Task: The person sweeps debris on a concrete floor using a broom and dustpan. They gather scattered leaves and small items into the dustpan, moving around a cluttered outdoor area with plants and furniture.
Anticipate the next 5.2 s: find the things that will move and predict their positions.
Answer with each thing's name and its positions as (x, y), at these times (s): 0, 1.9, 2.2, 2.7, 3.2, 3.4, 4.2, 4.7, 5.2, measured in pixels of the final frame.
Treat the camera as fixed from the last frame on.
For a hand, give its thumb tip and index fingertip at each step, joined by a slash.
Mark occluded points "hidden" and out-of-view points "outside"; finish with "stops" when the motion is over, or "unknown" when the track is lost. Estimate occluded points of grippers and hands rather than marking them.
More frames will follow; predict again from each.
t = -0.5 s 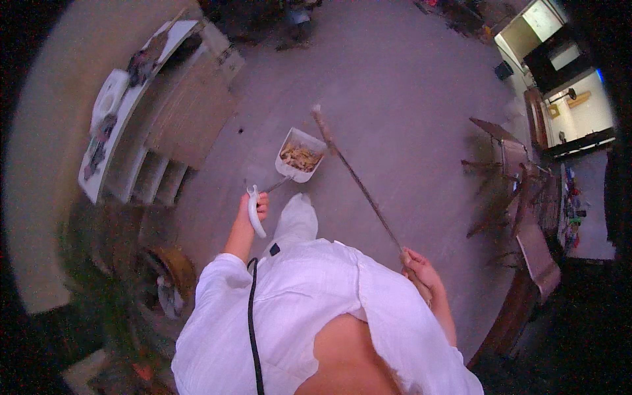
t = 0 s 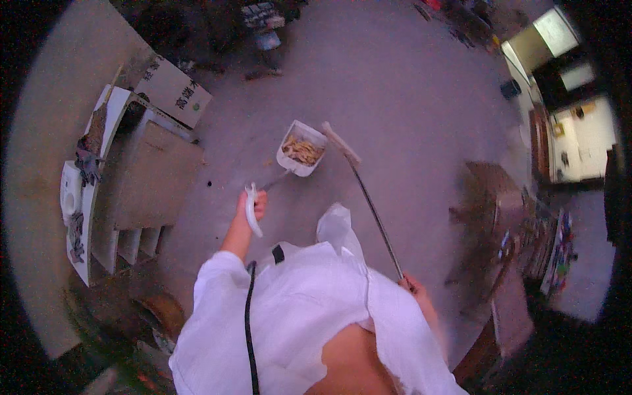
white long-handled dustpan: (301, 151) (239, 152) (227, 158) (280, 78) (346, 6) outside outside outside outside
broom with dark handle: (367, 199) (291, 98) (294, 142) (346, 92) (400, 18) (397, 5) outside outside outside
left hand: (253, 189)/(257, 196) (205, 216)/(221, 214) (196, 211)/(209, 207) (230, 101)/(241, 106) (303, 12)/(311, 13) outside outside outside outside
right hand: (403, 287)/(405, 277) (344, 113)/(339, 113) (353, 142)/(347, 143) (400, 113)/(391, 113) (438, 39)/(433, 40) (430, 22)/(426, 24) outside outside outside

